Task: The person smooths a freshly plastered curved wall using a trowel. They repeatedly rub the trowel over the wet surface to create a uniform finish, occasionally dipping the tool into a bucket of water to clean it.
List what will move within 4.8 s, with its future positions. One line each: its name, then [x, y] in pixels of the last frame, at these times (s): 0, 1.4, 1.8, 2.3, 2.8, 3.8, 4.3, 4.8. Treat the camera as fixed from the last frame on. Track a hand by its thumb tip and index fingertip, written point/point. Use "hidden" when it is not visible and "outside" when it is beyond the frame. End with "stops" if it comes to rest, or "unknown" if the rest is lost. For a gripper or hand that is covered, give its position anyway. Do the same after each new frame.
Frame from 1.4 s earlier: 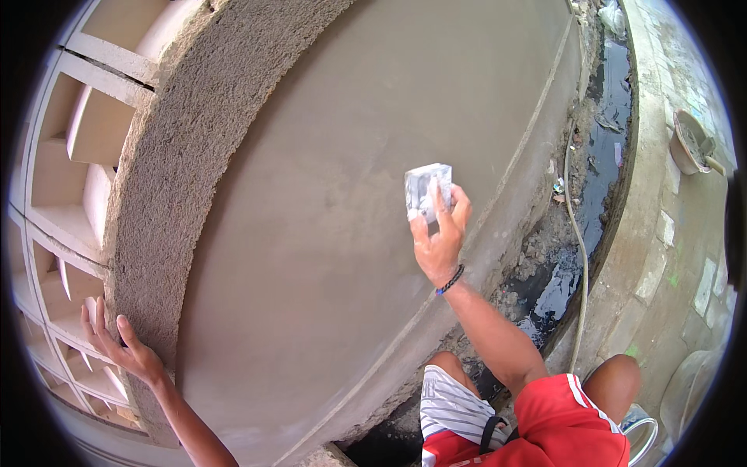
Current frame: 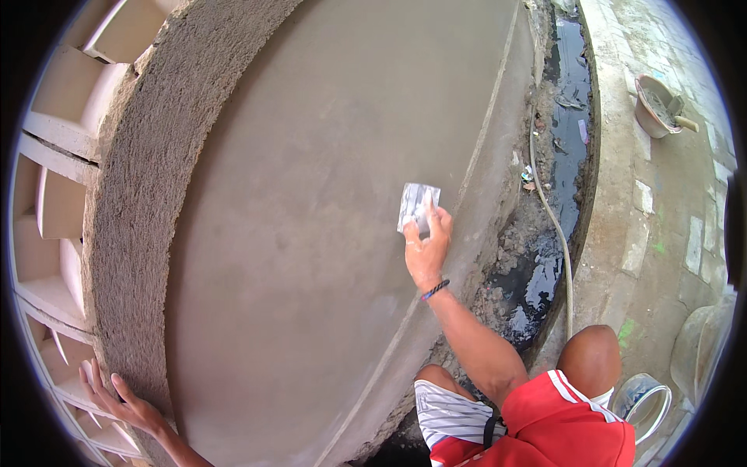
small gray-white rectangular smoothing pad: [419, 209] [392, 204] [350, 176] [390, 193] [367, 213] [397, 213] [409, 223] [388, 263]
right hand: [400, 226]/[419, 195] [371, 245]/[377, 207] [352, 228]/[353, 189] [379, 220]/[374, 187] [372, 237]/[367, 205] [384, 231]/[390, 197] [384, 249]/[397, 216] [389, 269]/[399, 238]

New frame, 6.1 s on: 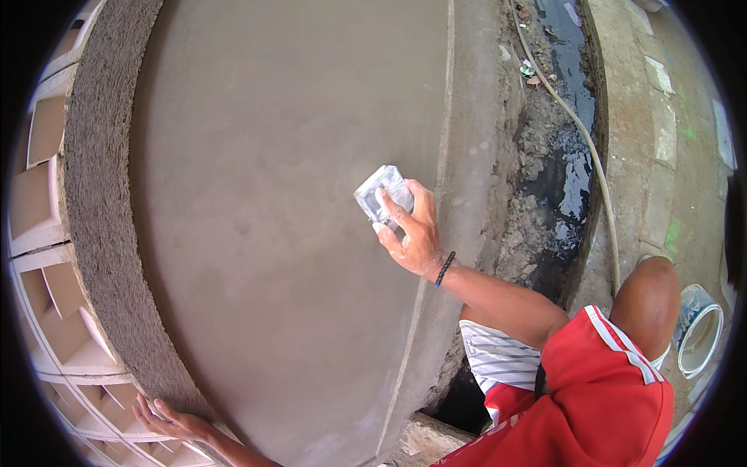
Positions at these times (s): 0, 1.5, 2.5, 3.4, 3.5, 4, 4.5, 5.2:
small gray-white rectangular smoothing pad: [385, 196] [311, 123] [390, 75] [334, 56] [412, 80] [385, 66] [384, 145] [386, 184]
right hand: [380, 215]/[378, 178] [315, 155]/[300, 112] [374, 101]/[381, 64] [332, 100]/[332, 58] [401, 101]/[410, 70] [373, 102]/[380, 62] [388, 172]/[389, 135] [384, 197]/[382, 163]

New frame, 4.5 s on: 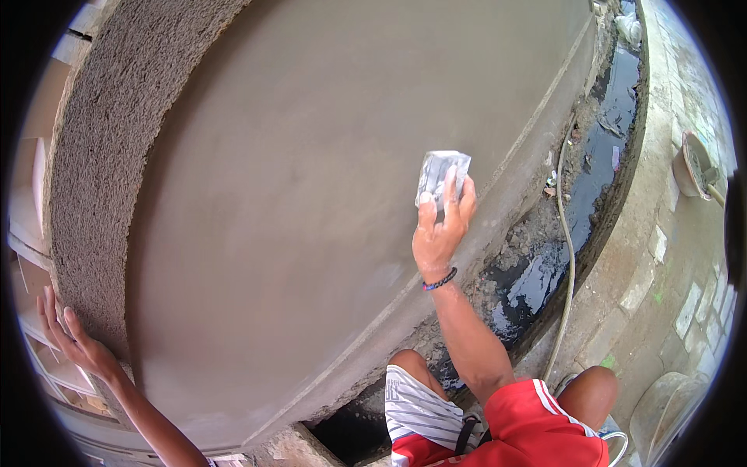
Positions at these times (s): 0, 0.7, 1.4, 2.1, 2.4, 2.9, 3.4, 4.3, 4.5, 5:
small gray-white rectangular smoothing pad: [442, 179] [427, 213] [419, 205] [429, 140] [429, 130] [419, 185] [440, 59] outside [391, 91] [463, 24]
right hand: [430, 203]/[453, 173] [416, 223]/[436, 194] [400, 231]/[415, 199] [409, 186]/[425, 148] [409, 172]/[423, 133] [411, 198]/[423, 163] [406, 98]/[427, 56] outside [381, 93]/[399, 44] [425, 38]/[442, 0]

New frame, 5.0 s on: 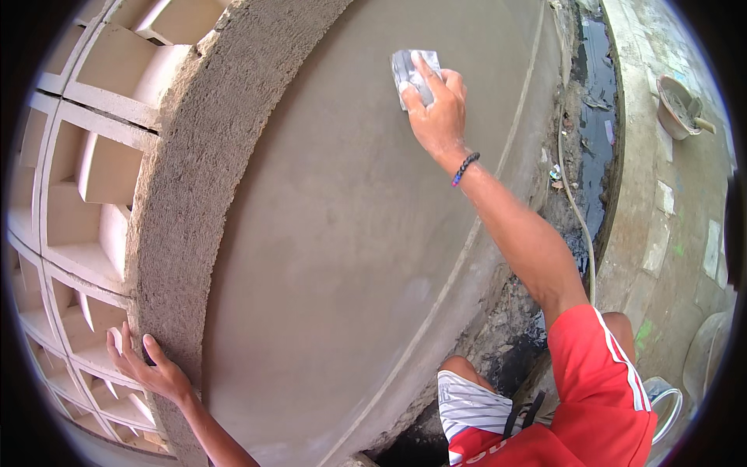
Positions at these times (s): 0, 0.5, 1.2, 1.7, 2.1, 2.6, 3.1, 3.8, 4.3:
small gray-white rectangular smoothing pad: [417, 78] [400, 81] [412, 135] [381, 226] [407, 219] [353, 202] [393, 208] [410, 246] [442, 262]
left hand: [139, 340]/[120, 328] [141, 342]/[121, 329] [138, 344]/[118, 331] [140, 341]/[118, 327] [144, 338]/[120, 326] [136, 344]/[115, 329] [130, 340]/[113, 327] [126, 342]/[108, 330] [122, 342]/[104, 329]
right hand: [392, 98]/[396, 64] [397, 117]/[402, 80] [408, 173]/[413, 138] [387, 234]/[380, 205] [409, 228]/[405, 201] [366, 234]/[356, 207] [380, 252]/[389, 219] [399, 281]/[408, 253] [424, 277]/[436, 251]

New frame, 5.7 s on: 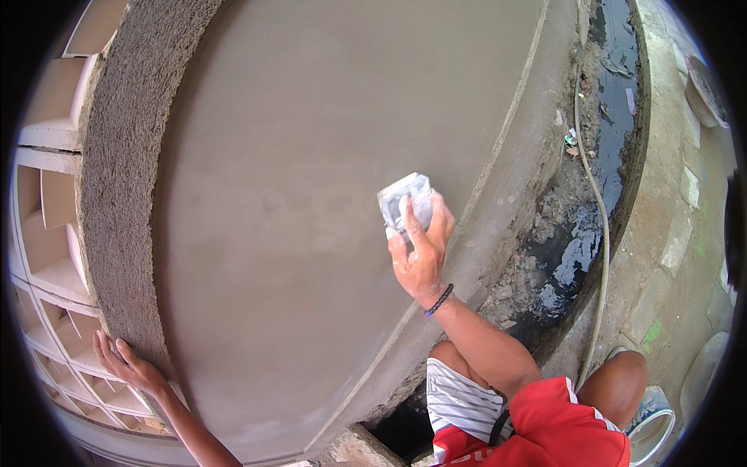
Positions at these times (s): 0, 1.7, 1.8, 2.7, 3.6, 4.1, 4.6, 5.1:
small gray-white rectangular smoothing pad: [407, 203] [393, 149] [381, 201] [328, 100] outside outside [461, 44] [381, 36]
right hand: [400, 236]/[409, 200] [398, 192]/[380, 166] [398, 223]/[376, 208] [349, 129]/[334, 87] [392, 19]/outside outside [445, 45]/[454, 14] [371, 57]/[367, 15]

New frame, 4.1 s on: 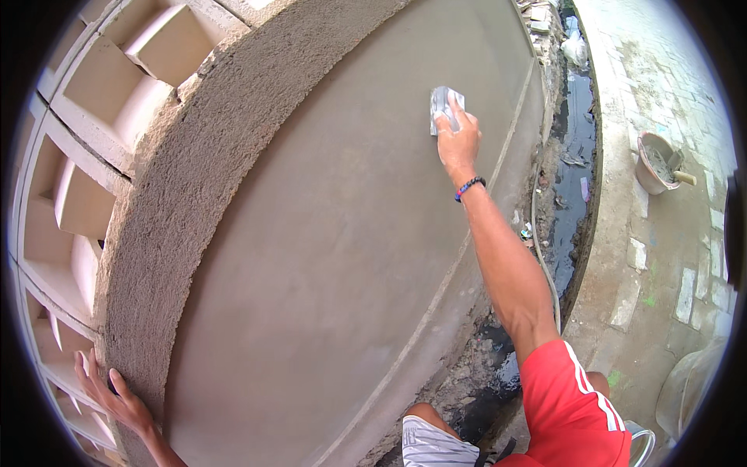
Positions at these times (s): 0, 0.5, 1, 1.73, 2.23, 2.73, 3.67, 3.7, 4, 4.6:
small gray-white rectangular smoothing pad: [447, 111] [440, 169] [389, 166] [349, 268] [427, 245] [328, 293] [455, 225] [449, 238] [349, 291] [455, 134]
left hand: [107, 370]/[87, 352] [109, 373]/[88, 355] [107, 373]/[86, 355] [105, 369]/[84, 350] [98, 367]/[80, 349] [93, 365]/[75, 347] [85, 360]/[69, 342] [84, 362]/[68, 344] [86, 363]/[68, 347] [93, 369]/[75, 352]
right hand: [429, 128]/[441, 104] [427, 168]/[439, 142] [378, 180]/[382, 146] [352, 293]/[338, 275] [417, 258]/[425, 232] [324, 319]/[314, 303] [442, 236]/[457, 216] [437, 250]/[452, 231] [348, 309]/[355, 280] [439, 155]/[453, 131]

